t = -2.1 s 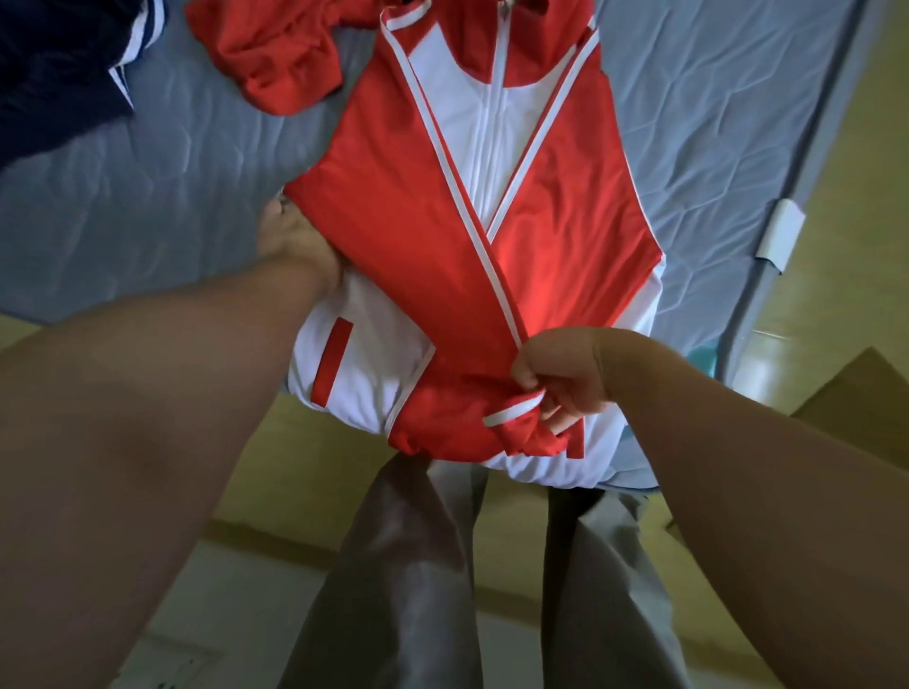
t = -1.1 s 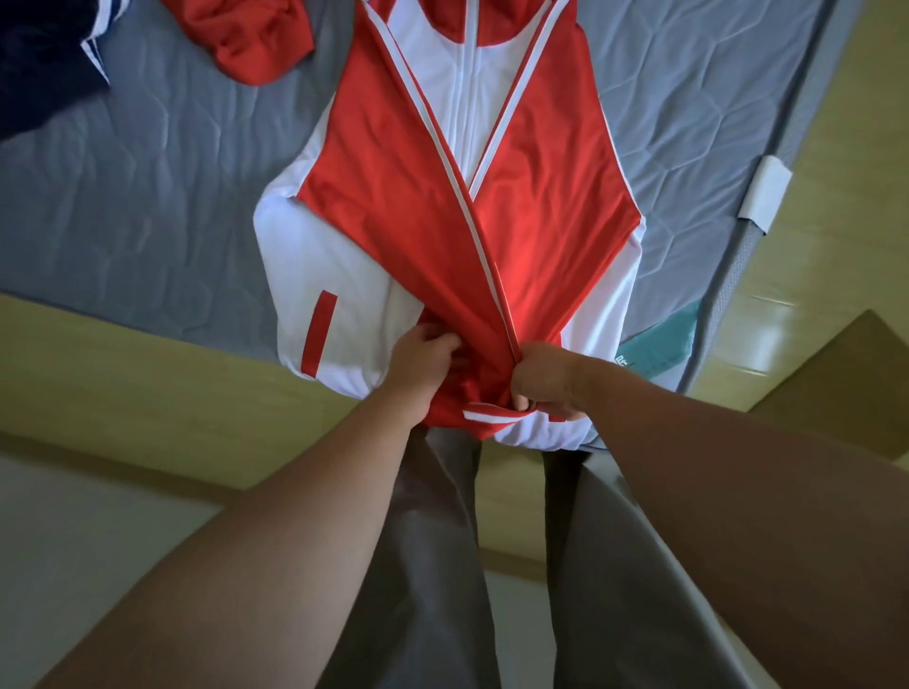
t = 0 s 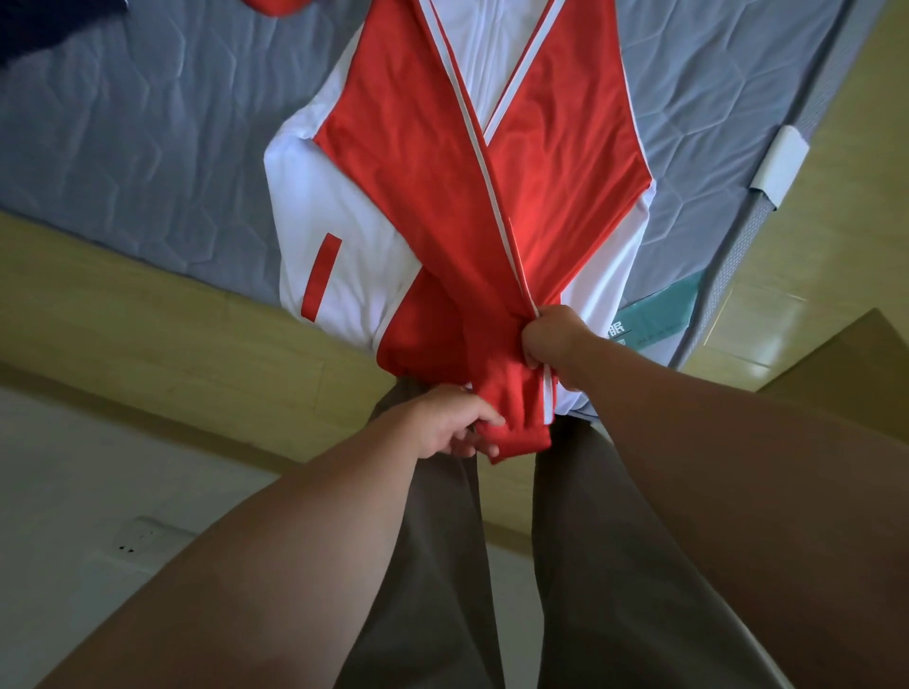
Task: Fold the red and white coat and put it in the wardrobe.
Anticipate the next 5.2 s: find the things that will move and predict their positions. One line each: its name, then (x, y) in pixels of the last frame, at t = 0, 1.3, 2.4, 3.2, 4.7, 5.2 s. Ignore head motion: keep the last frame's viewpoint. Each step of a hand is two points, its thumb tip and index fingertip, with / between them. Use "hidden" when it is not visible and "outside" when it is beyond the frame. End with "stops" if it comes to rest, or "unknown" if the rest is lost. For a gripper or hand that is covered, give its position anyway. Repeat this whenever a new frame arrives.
red and white coat: (469, 178) (476, 162) (465, 163) outside (472, 165) (474, 150)
left hand: (503, 428)/(496, 416) (320, 150)/(320, 154) outside outside (387, 297)/(392, 286) (362, 239)/(359, 244)
right hand: (540, 359)/(520, 351) (488, 210)/(502, 198) outside outside (508, 322)/(513, 316) (562, 293)/(566, 277)

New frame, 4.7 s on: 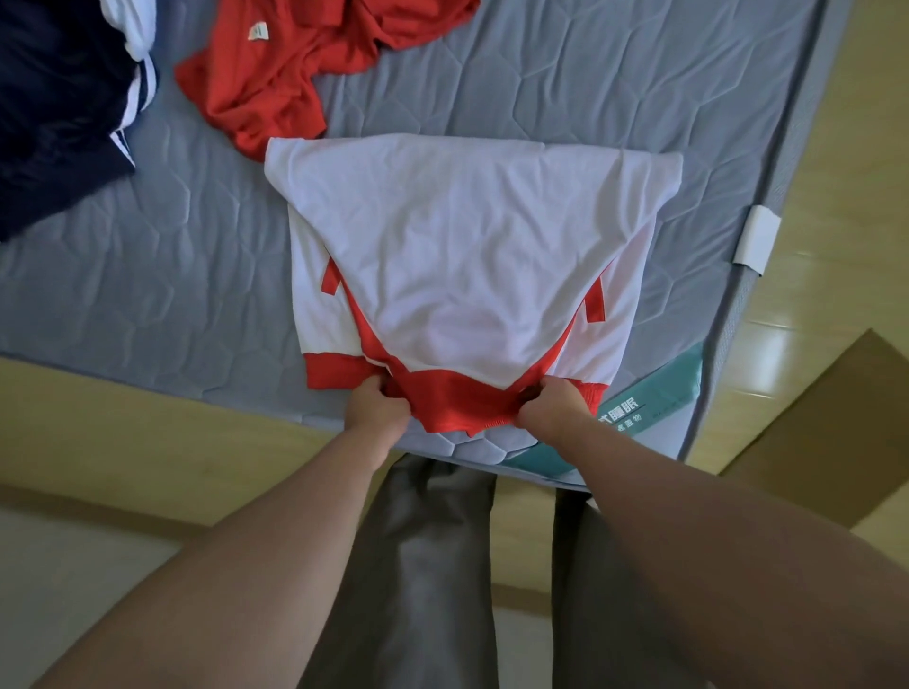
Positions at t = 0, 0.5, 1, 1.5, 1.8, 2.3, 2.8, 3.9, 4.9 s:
red and white coat: (469, 270) (470, 259) (469, 263) (467, 266) (467, 270) (466, 267) (466, 262) (466, 340) (441, 194)
left hand: (403, 403)/(407, 390) (373, 352)/(371, 356) (370, 307)/(378, 337) (337, 216)/(330, 179) (330, 162)/(348, 133) (289, 188)/(271, 169) (310, 160)/(316, 147) (334, 389)/(349, 379) (221, 261)/(232, 224)
right hand: (524, 413)/(527, 404) (572, 379)/(574, 364) (568, 337)/(565, 336) (595, 230)/(614, 190) (588, 178)/(591, 139) (593, 185)/(647, 160) (607, 169)/(600, 144) (592, 408)/(576, 378) (671, 177)/(656, 158)

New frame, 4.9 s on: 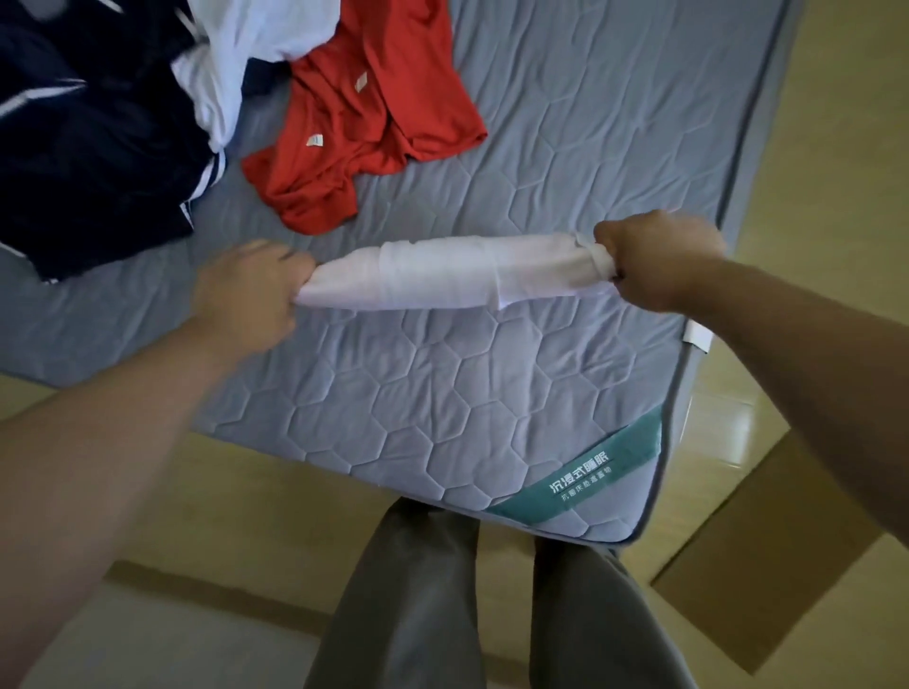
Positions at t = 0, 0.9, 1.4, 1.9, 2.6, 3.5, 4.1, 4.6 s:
red and white coat: (454, 273) (465, 340) (521, 348) (568, 360) (533, 369) (388, 402) hidden hidden
left hand: (275, 310)/(288, 283) (468, 368)/(464, 357) (509, 360)/(514, 366) (504, 359)/(521, 368) (482, 354)/(466, 350) (263, 463)/(253, 438) unknown
right hand: (625, 273)/(614, 259) (584, 335)/(622, 331) (619, 344)/(641, 360) (528, 383)/(540, 368) (534, 411)/(518, 449) (438, 442)/(492, 406) unknown

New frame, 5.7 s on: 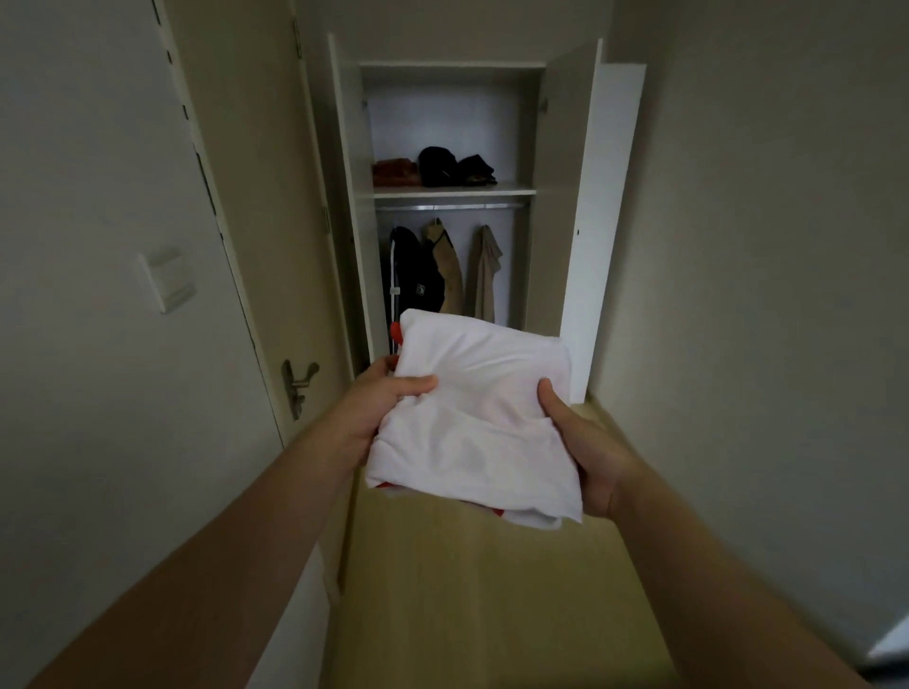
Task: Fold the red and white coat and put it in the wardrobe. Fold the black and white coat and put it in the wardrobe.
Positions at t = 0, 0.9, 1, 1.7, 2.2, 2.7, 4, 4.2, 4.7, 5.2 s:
red and white coat: (479, 416) (477, 242) (482, 231) (495, 178) (503, 180) (504, 179) hidden hidden hidden hidden
left hand: (439, 380)/(420, 359) (460, 228)/(459, 232) (466, 219)/(464, 224) (485, 171)/(485, 176) (496, 177)/(482, 169) (497, 177)/(493, 173) (570, 232)/(567, 239) (583, 262)/(578, 266) (644, 383)/(637, 383) outside/(779, 674)
right hand: (533, 383)/(504, 423) (498, 229)/(502, 239) (502, 220)/(507, 228) (511, 175)/(513, 165) (515, 175)/(517, 171) (517, 178)/(516, 175) (582, 246)/(577, 253) (586, 278)/(580, 284) (631, 401)/(617, 406) outside

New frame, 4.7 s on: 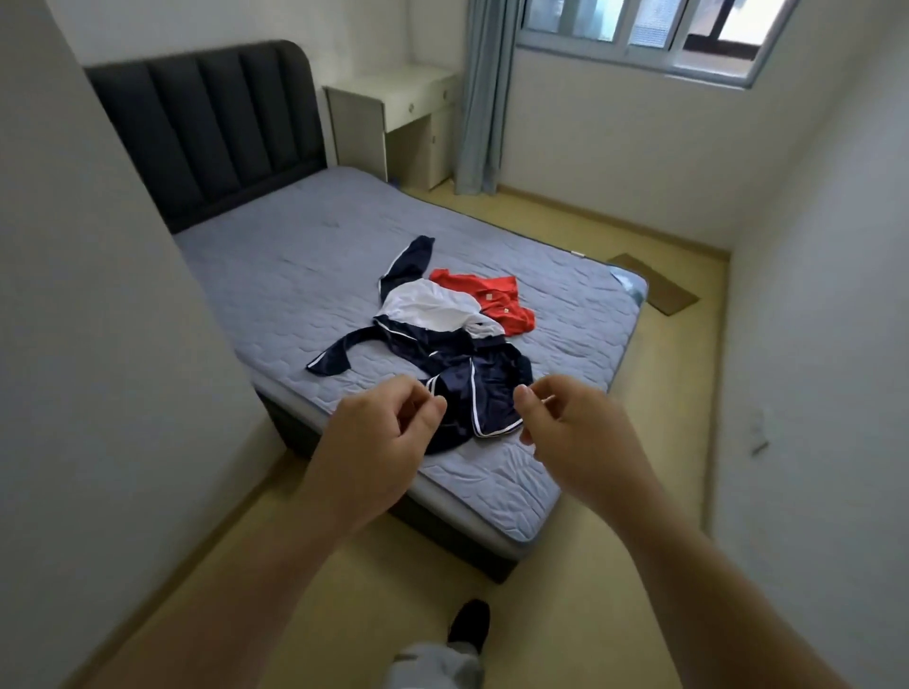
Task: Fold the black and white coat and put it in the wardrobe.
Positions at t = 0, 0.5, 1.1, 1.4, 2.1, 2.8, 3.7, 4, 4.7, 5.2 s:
black and white coat: (426, 313) (426, 313) (426, 313) (426, 313) (428, 310) (485, 251) (622, 184) (635, 174) (624, 141) (642, 164)
left hand: (443, 399)/(429, 424) (567, 294)/(561, 302) (583, 284)/(584, 286) (553, 294)/(555, 295) (500, 319)/(506, 327) (537, 202)/(537, 199) outside (647, 5)/(659, 2) outside (677, 104)/(682, 96)
right hand: (519, 385)/(521, 414) (628, 281)/(630, 297) (643, 248)/(644, 259) (609, 257)/(606, 264) (564, 281)/(559, 285) (575, 222)/(568, 225) (673, 101)/(657, 95) (717, 61)/(705, 68) outside outside

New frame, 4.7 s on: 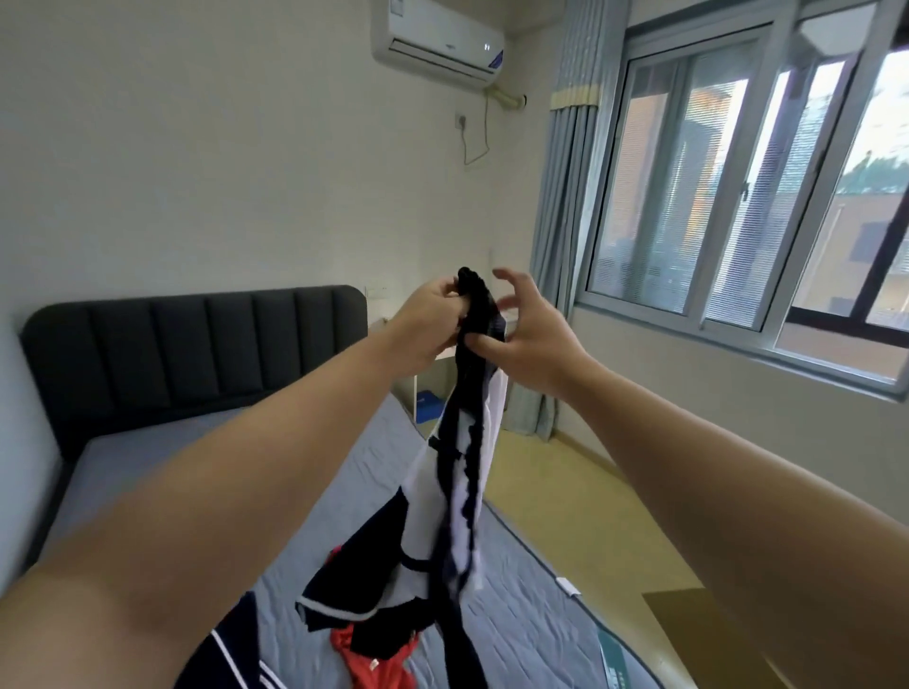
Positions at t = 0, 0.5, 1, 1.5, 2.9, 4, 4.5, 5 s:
black and white coat: (447, 497) (507, 538) (528, 468) (512, 428) (499, 427) (474, 572) (495, 643) (502, 656)
left hand: (474, 301)/(485, 295) (470, 483)/(475, 474) (430, 351)/(448, 345) (415, 338)/(438, 346) (407, 363)/(414, 356) (456, 681)/(459, 683) outside outside
right hand: (469, 333)/(489, 272) (566, 324)/(564, 312) (604, 361)/(621, 352) (585, 357)/(603, 361) (546, 337)/(529, 332) (562, 591)/(563, 596) outside (597, 678)/(603, 688)

